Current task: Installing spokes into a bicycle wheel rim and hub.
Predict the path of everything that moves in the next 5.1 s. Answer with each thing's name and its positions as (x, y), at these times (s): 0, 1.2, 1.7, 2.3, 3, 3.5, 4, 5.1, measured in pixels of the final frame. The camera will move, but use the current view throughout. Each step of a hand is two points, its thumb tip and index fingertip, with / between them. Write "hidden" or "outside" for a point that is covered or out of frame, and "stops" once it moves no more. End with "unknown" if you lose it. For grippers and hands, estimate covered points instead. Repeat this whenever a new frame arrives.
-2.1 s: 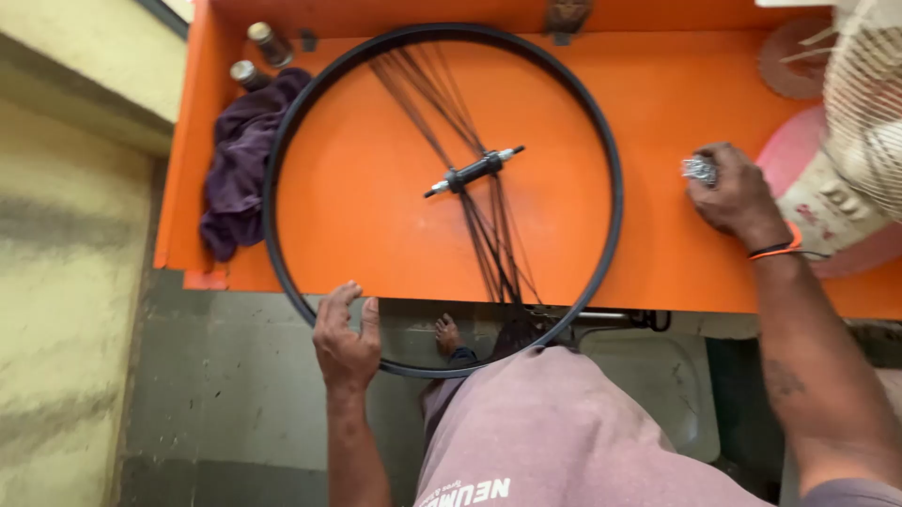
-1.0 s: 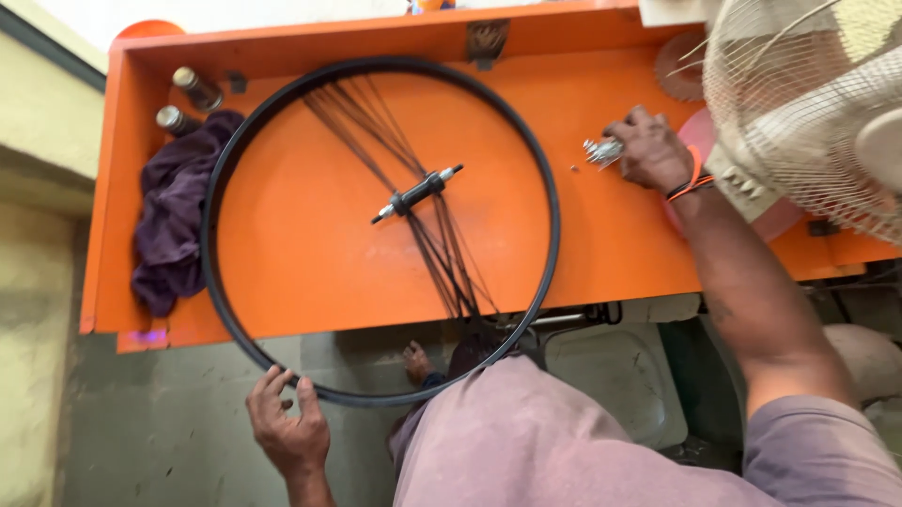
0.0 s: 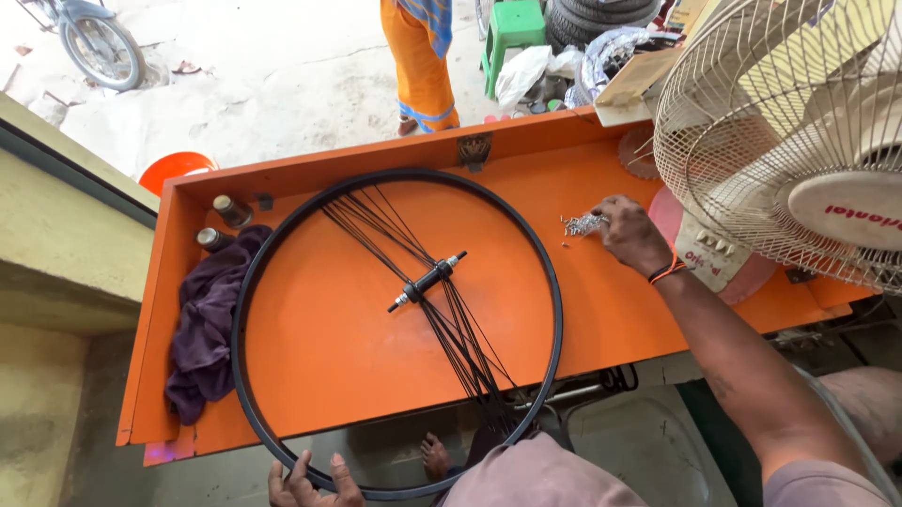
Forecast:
small clear plastic bag: (591, 223) (585, 224) (583, 227) (588, 228) (577, 238) (431, 372) (461, 396) hidden
left hand: (333, 455)/(305, 458) (346, 443)/(315, 444) (339, 439)/(311, 440) (339, 449)/(310, 450) (374, 428)/(332, 420) (448, 367)/(444, 350) (475, 388)/(476, 412) unknown
right hand: (600, 221)/(594, 213) (589, 227)/(588, 219) (597, 232)/(585, 223) (604, 226)/(595, 216) (596, 226)/(590, 230) (451, 348)/(448, 340) (349, 60)/(333, 37) (661, 420)/(669, 417)

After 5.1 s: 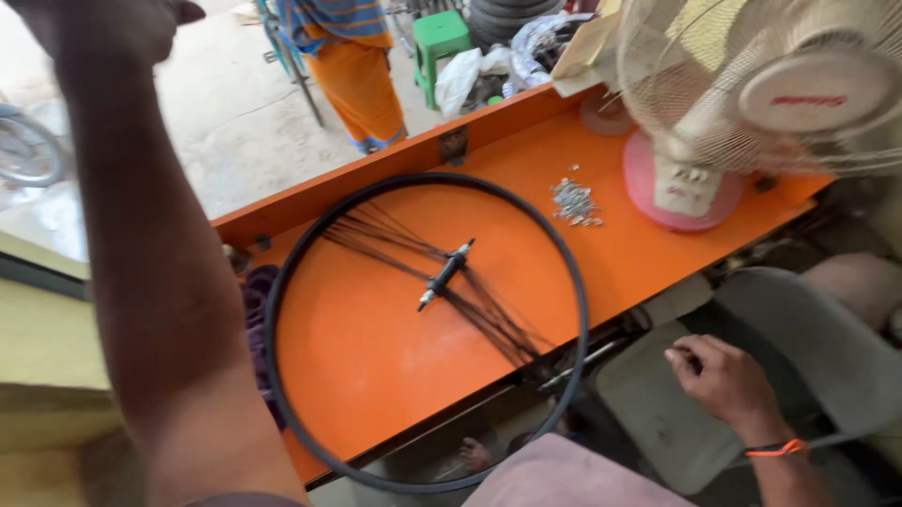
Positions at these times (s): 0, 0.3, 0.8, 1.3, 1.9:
right hand: (672, 356)/(678, 352) (664, 328)/(670, 301) (594, 362)/(591, 340) (477, 398)/(468, 332) (487, 405)/(462, 338)

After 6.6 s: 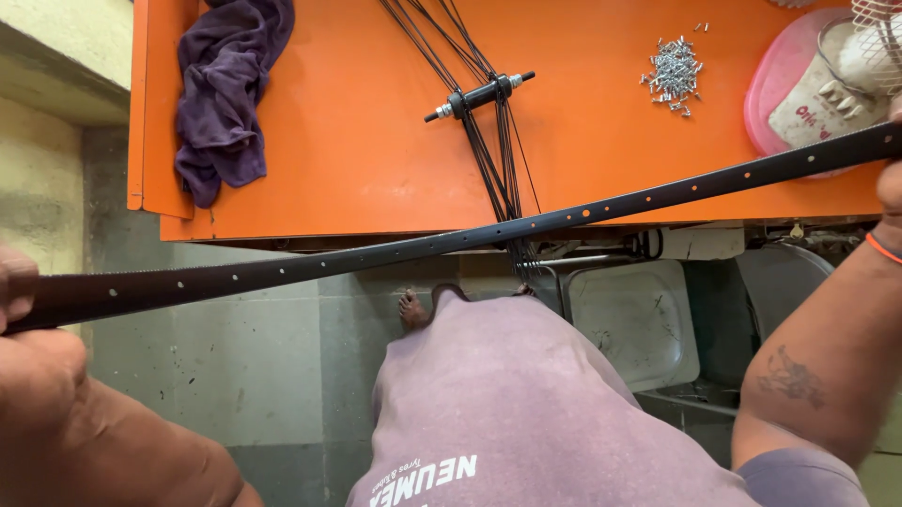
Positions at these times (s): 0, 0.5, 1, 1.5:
black bicycle wheel rim: hidden (450, 239) (465, 169) (478, 109)

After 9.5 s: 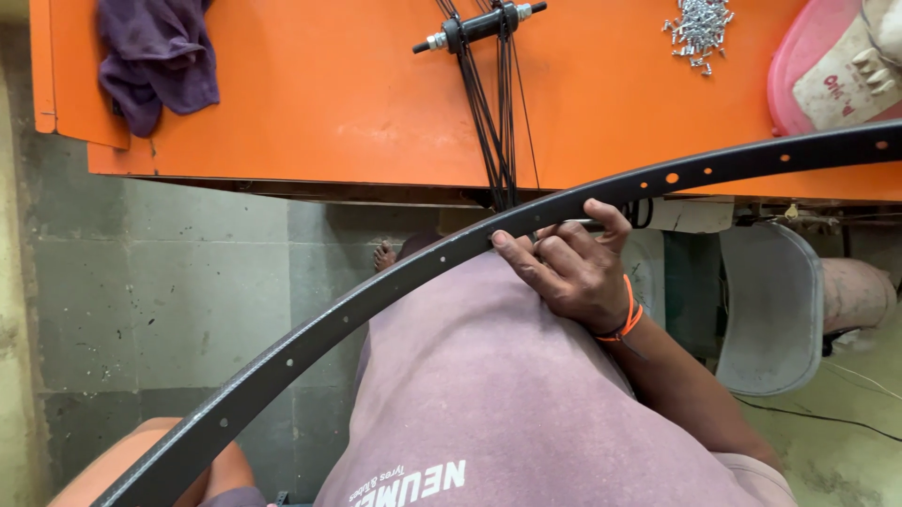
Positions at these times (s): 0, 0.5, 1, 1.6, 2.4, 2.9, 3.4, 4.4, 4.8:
black bicycle wheel rim: (486, 239) (480, 225) outside (440, 56) (441, 52) (440, 49) (454, 52) stops
bicycle hub with black spokes: (481, 27) (481, 27) (481, 27) (481, 27) (481, 27) (468, 3) (426, 20) stops
right hand: (522, 231)/(493, 232) (513, 231)/(494, 213) (544, 242)/(529, 229) (565, 249)/(543, 241) (460, 208)/(509, 105) (517, 178)/(519, 94) (503, 188)/(493, 122) (501, 132)/(481, 144) (493, 113)/(479, 127)

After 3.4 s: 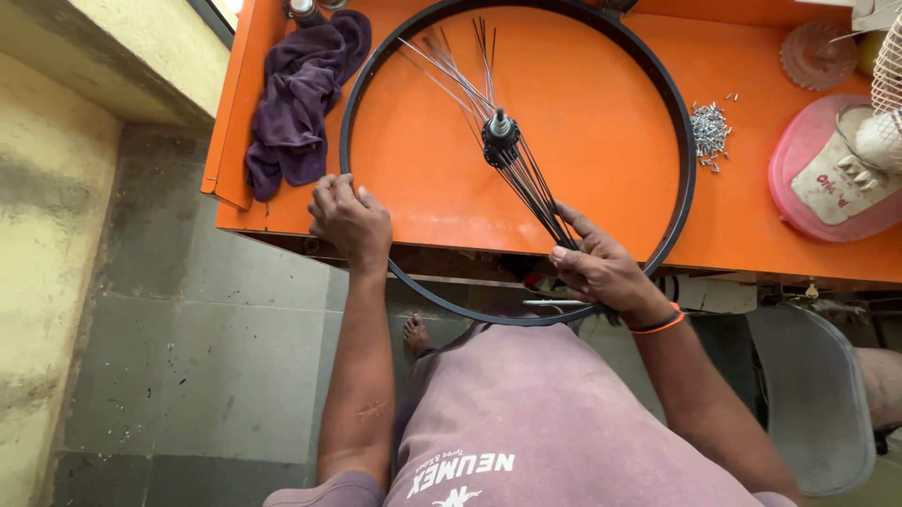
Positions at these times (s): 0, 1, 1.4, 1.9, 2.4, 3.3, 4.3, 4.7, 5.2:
bicycle hub with black spokes: (500, 139) (497, 141) (492, 141) (501, 136) (499, 131) (500, 126) (508, 123) (509, 122) (515, 120)
left hand: (364, 194)/(350, 177) (517, 170)/(518, 163) (518, 161)/(508, 154) (530, 155)/(516, 151) (529, 152)/(514, 148) (510, 160)/(513, 144) (521, 153)/(515, 144) (523, 152)/(517, 144) (530, 165)/(524, 157)
right hand: (558, 256)/(547, 209) (555, 215)/(537, 224) (548, 202)/(535, 213) (558, 208)/(550, 201) (554, 215)/(541, 211) (557, 207)/(551, 174) (603, 186)/(574, 175) (590, 212)/(580, 208) (570, 225)/(562, 211)

